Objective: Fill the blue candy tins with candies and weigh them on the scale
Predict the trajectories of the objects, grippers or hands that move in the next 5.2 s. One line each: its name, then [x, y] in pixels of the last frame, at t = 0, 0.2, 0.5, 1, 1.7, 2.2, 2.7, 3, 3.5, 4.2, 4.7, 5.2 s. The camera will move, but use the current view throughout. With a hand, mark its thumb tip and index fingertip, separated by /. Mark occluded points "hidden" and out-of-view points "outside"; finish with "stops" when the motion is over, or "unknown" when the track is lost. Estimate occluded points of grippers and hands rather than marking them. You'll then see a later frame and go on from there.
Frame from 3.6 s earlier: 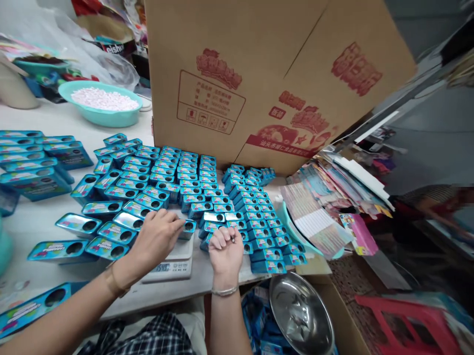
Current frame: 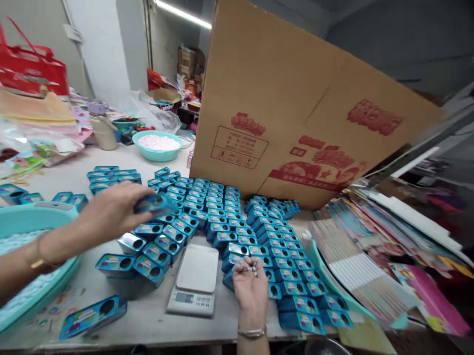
blue candy tin: [154, 205] [198, 248] [203, 258] [203, 258] [207, 255] [207, 255] [205, 256] [205, 257] [208, 255] [205, 258] [113, 191] [124, 216]
blue candy tin: [119, 195] [119, 195] [119, 195] [119, 195] [119, 195] [119, 195] [119, 195] [119, 195] [119, 195] [119, 195] [112, 197] [107, 199]
left hand: [153, 209]/[154, 195] [195, 252]/[202, 242] [196, 254]/[193, 216] unknown
right hand: [255, 258]/[255, 263] [256, 256]/[254, 263] [259, 260]/[259, 259] [246, 243]/[245, 244] [232, 237]/[231, 236] [235, 238]/[237, 237] [269, 251]/[272, 251] [258, 250]/[260, 250] [242, 241]/[242, 239] [244, 238]/[244, 238] [261, 251]/[263, 248] [257, 254]/[259, 252]

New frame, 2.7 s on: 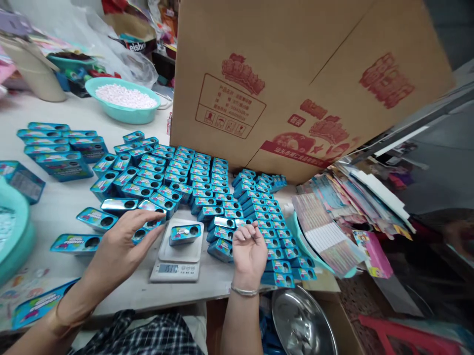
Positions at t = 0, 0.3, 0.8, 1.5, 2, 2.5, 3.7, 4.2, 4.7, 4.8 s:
blue candy tin: [185, 235] [186, 235] [190, 232] [187, 234] [43, 157] [81, 190] stops
blue candy tin: [63, 166] [63, 166] [63, 166] [63, 166] [58, 167] [53, 168] [188, 231] stops
left hand: [162, 228]/[164, 216] [176, 230]/[180, 226] [187, 229]/[188, 227] [186, 241]/[191, 221] [62, 161]/[50, 150] [61, 162]/[55, 152] [190, 234]/[197, 221] unknown
right hand: [254, 226]/[258, 226] [244, 225]/[246, 225] [227, 216]/[227, 215] [230, 214]/[230, 214] [247, 225]/[249, 222] [242, 228]/[244, 226] [266, 245]/[266, 244] [265, 234]/[265, 236] [234, 217]/[235, 216] [229, 215]/[229, 213]

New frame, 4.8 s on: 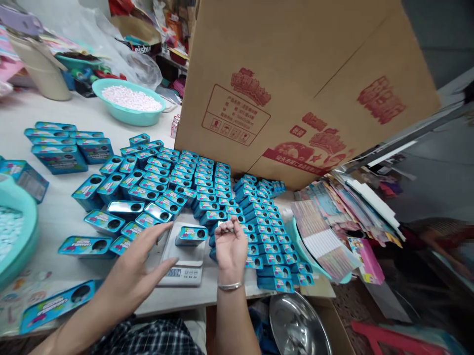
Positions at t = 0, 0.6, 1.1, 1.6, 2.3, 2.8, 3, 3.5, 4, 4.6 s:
blue candy tin: [192, 236] [194, 235] [191, 237] [201, 237] [197, 238] [195, 239] [192, 240] [192, 240] [194, 240] [63, 178]
left hand: [171, 256]/[173, 226] [194, 242]/[200, 223] [193, 243]/[198, 228] [191, 240]/[208, 231] unknown
right hand: [235, 221]/[235, 219] [231, 221]/[230, 220] [231, 222]/[231, 221] [224, 227]/[225, 226] [223, 224]/[225, 224] [246, 229]/[247, 228] [252, 230]/[252, 229] [251, 228]/[252, 226] [245, 229]/[247, 227] [243, 230]/[244, 227]

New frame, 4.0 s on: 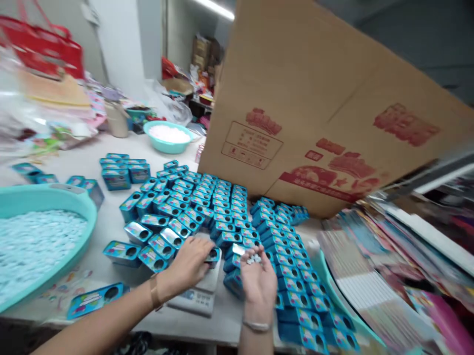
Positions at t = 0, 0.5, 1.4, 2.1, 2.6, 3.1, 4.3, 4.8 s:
blue candy tin: [209, 256] [117, 192] [117, 203] stops
blue candy tin: [136, 162] [136, 162] [142, 154] [205, 260] [205, 250] stops
blue candy tin: [139, 173] [139, 173] [140, 161] [203, 268] [151, 307] [151, 295] hidden [141, 297]
left hand: [206, 257]/[214, 247] [131, 182]/[126, 176] [147, 156]/[146, 148] [196, 267]/[226, 250] [131, 319]/[161, 282] [142, 303]/[163, 279] [190, 249]/[188, 223] unknown

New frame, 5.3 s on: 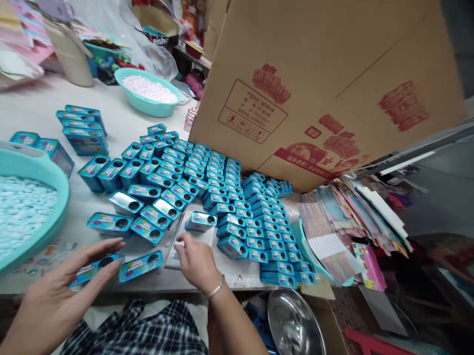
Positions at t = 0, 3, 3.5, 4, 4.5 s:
blue candy tin: [201, 222] [201, 222] [165, 141] [120, 138] [123, 140]
left hand: [118, 267]/[116, 243] [179, 227]/[184, 204] [167, 148]/[164, 133] [132, 136]/[128, 129] [47, 120]/[47, 109]
right hand: [178, 248]/[177, 242] [250, 208]/[245, 213] unknown

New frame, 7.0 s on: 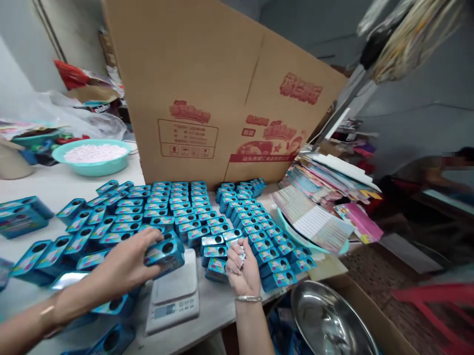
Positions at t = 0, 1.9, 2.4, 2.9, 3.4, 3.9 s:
blue candy tin: [164, 247] [173, 264] [173, 264] [173, 264] [170, 251] [192, 238]
blue candy tin: [164, 258] hidden outside outside hidden hidden
right hand: [244, 237]/[241, 244] [199, 226]/[200, 231] [199, 227]/[201, 232] [210, 227]/[213, 232] [215, 233]/[215, 234] [198, 227]/[197, 226]

